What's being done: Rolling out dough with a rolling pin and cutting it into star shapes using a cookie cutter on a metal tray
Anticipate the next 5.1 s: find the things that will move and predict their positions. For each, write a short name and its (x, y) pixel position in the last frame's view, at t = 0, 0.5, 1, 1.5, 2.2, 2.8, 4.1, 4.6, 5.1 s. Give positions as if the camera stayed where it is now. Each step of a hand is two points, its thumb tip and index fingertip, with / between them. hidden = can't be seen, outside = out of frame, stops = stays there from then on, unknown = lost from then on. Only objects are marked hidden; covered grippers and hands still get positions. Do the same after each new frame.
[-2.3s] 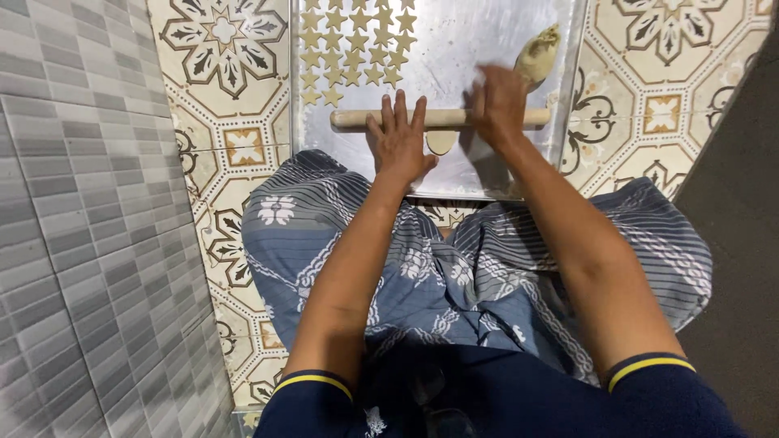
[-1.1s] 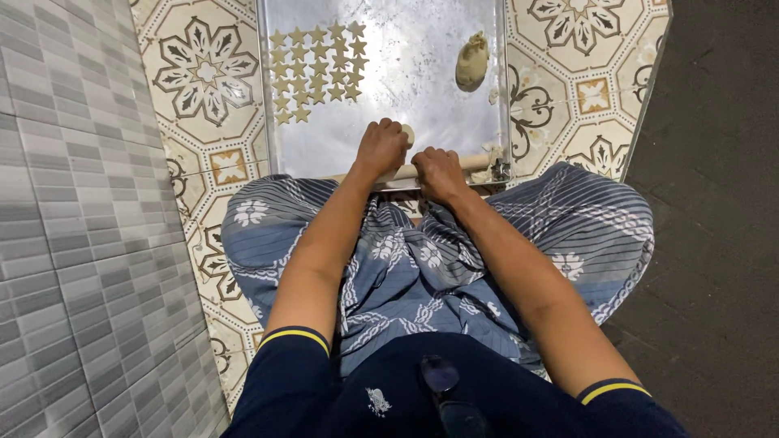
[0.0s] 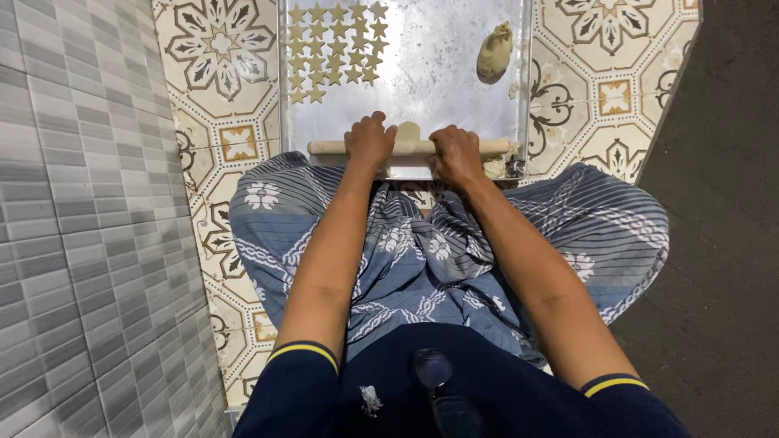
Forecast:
wooden rolling pin: (408, 147) (403, 135) (403, 126) (403, 117) (405, 134) (404, 129) (430, 146) (425, 165) (422, 164)
left hand: (393, 128)/(381, 119) (386, 112)/(367, 96) (382, 99)/(364, 73) (378, 80)/(359, 52) (384, 118)/(366, 92) (417, 143)/(385, 93) (406, 118)/(406, 98) (415, 120)/(417, 108) (402, 137)/(401, 128)
right hand: (438, 157)/(432, 139) (425, 114)/(434, 96) (425, 94)/(433, 73) (426, 71)/(430, 51) (432, 110)/(437, 93) (435, 106)/(442, 89) (453, 142)/(452, 135) (453, 175)/(448, 158) (448, 170)/(445, 155)

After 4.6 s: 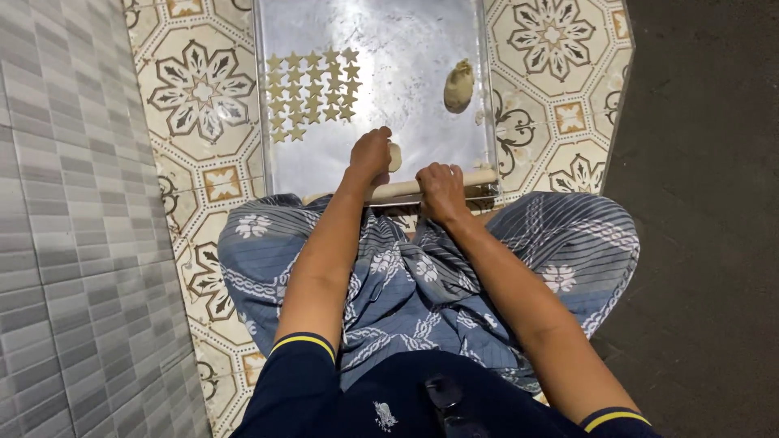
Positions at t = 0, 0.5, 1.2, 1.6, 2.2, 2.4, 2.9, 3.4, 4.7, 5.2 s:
wooden rolling pin: (400, 189) (398, 188) (383, 160) (375, 145) (374, 134) (375, 136) (379, 154) (377, 155) (380, 160) (385, 179)
small flat dough piece: (392, 156) (389, 155) (378, 138) stops
left hand: (387, 148)/(388, 137) (376, 164)/(375, 157) (378, 167)/(354, 147) (353, 124)/(331, 111) (347, 101)/(327, 81) (351, 115)/(331, 95) (361, 146)/(342, 135) (360, 148)/(339, 140) (367, 159)/(354, 127) (361, 142)/(364, 119)
right hand: (428, 196)/(421, 180) (423, 191)/(418, 178) (405, 149)/(400, 128) (391, 120)/(393, 96) (392, 97)/(390, 71) (396, 105)/(395, 82) (403, 138)/(408, 115) (401, 141)/(412, 124) (406, 145)/(403, 123) (394, 140)/(395, 120)

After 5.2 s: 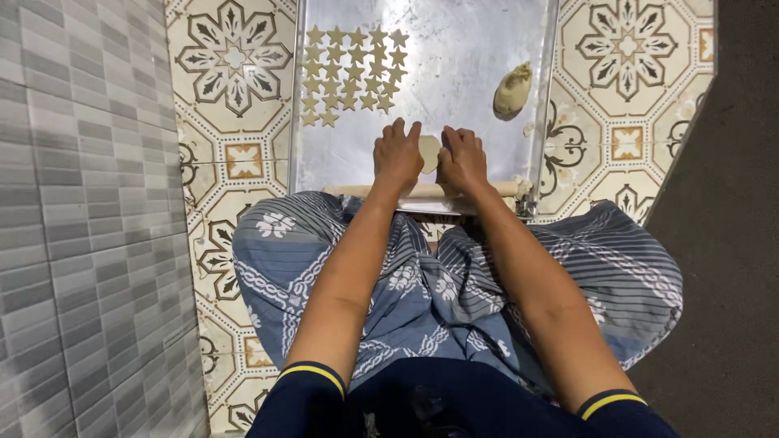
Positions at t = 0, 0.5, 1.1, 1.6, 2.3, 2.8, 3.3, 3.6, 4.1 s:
wooden rolling pin: (421, 191) (421, 191) (421, 191) (421, 191) (424, 173) (418, 153) (422, 155) (418, 144) (418, 134)
left hand: (409, 150)/(416, 125) (422, 142)/(427, 124) (424, 155)/(427, 150) (424, 152)/(429, 149) (404, 180)/(407, 166) (405, 141)/(402, 134) (388, 148)/(386, 140) (396, 143)/(393, 137) (400, 138)/(391, 133)
right hand: (442, 151)/(446, 129) (432, 145)/(435, 132) (435, 149)/(433, 142) (444, 154)/(438, 149) (441, 173)/(437, 168) (449, 142)/(453, 133) (453, 152)/(459, 143) (455, 147)/(452, 145) (447, 147)/(449, 128)

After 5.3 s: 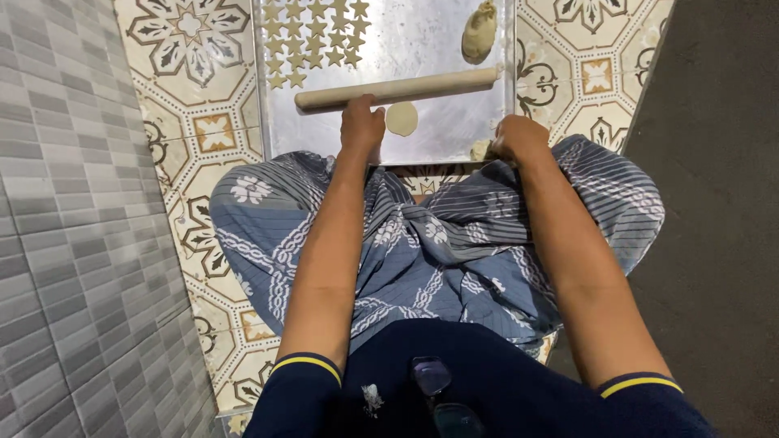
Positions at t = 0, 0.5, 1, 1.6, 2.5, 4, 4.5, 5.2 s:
metal star cookie cutter: (499, 151) (470, 146) (436, 141) (419, 120) (403, 109) (391, 108) stops
left hand: (380, 110)/(373, 100) (385, 116)/(379, 105) (434, 136)/(429, 129) (416, 122)/(419, 128) (370, 105)/(372, 96) (386, 124)/(389, 121) (386, 118)/(390, 116) (389, 124)/(392, 124)
right hand: (501, 147)/(496, 144) (511, 142)/(510, 143) (442, 130)/(440, 120) (425, 128)/(424, 122) (418, 125)/(418, 114) (406, 121)/(405, 118) (415, 116)/(413, 111) (403, 137)/(404, 118)

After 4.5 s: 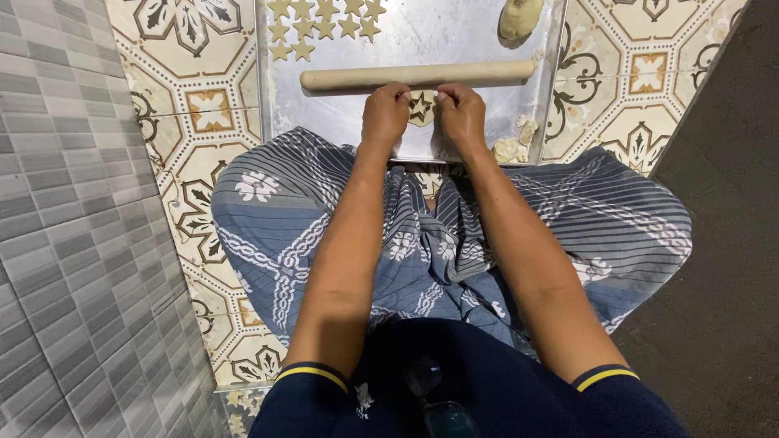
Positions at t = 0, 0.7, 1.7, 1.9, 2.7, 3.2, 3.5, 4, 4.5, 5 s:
wooden rolling pin: (417, 75) (417, 75) (417, 75) (413, 60) stops
small flat dough piece: (421, 108) (421, 108) (421, 108) (421, 108) (421, 108) (421, 108) (421, 108) (421, 108) (405, 104) (407, 108)
metal star cookie cutter: (421, 107) (419, 109) (417, 106) (415, 105) hidden hidden hidden (405, 105) stops
left hand: (405, 97)/(410, 94) (409, 104)/(412, 104) (403, 98)/(408, 98) (390, 83)/(393, 78) (325, 54)/(332, 44) (316, 59)/(317, 48) (334, 66)/(330, 54) (338, 61)/(337, 52) stops
right hand: (439, 97)/(437, 91) (422, 119)/(426, 98) (421, 126)/(422, 98) (414, 113)/(417, 97) (367, 36)/outside (367, 30)/outside (362, 67)/(375, 24) (403, 111)/(410, 97) (400, 108)/(404, 101) (406, 112)/(405, 106)

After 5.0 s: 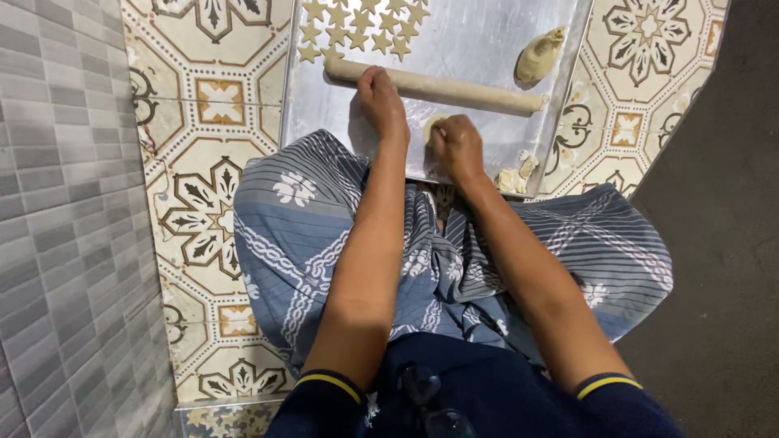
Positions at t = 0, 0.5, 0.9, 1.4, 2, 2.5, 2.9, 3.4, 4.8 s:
small flat dough piece: (433, 129) (429, 132) (429, 135) (450, 143) (456, 150) (460, 151) (456, 144) (458, 139) (453, 144)
metal star cookie cutter: (438, 130) (440, 136) (441, 141) (464, 159) (474, 170) (477, 171) (472, 162) (474, 157) (472, 164)
left hand: (377, 74)/(381, 66) (385, 82)/(389, 70) (381, 95)/(376, 90) (458, 147)/(455, 134) (469, 166)/(467, 149) (474, 163)/(473, 147) (471, 156)/(469, 143) (468, 148)/(466, 139) (469, 154)/(469, 140)
right hand: (436, 133)/(437, 127) (431, 143)/(429, 139) (437, 142)/(436, 135) (472, 159)/(496, 135) (477, 173)/(479, 165) (478, 171)/(482, 158) (478, 165)/(481, 154) (481, 164)/(484, 151) (483, 161)/(490, 141)

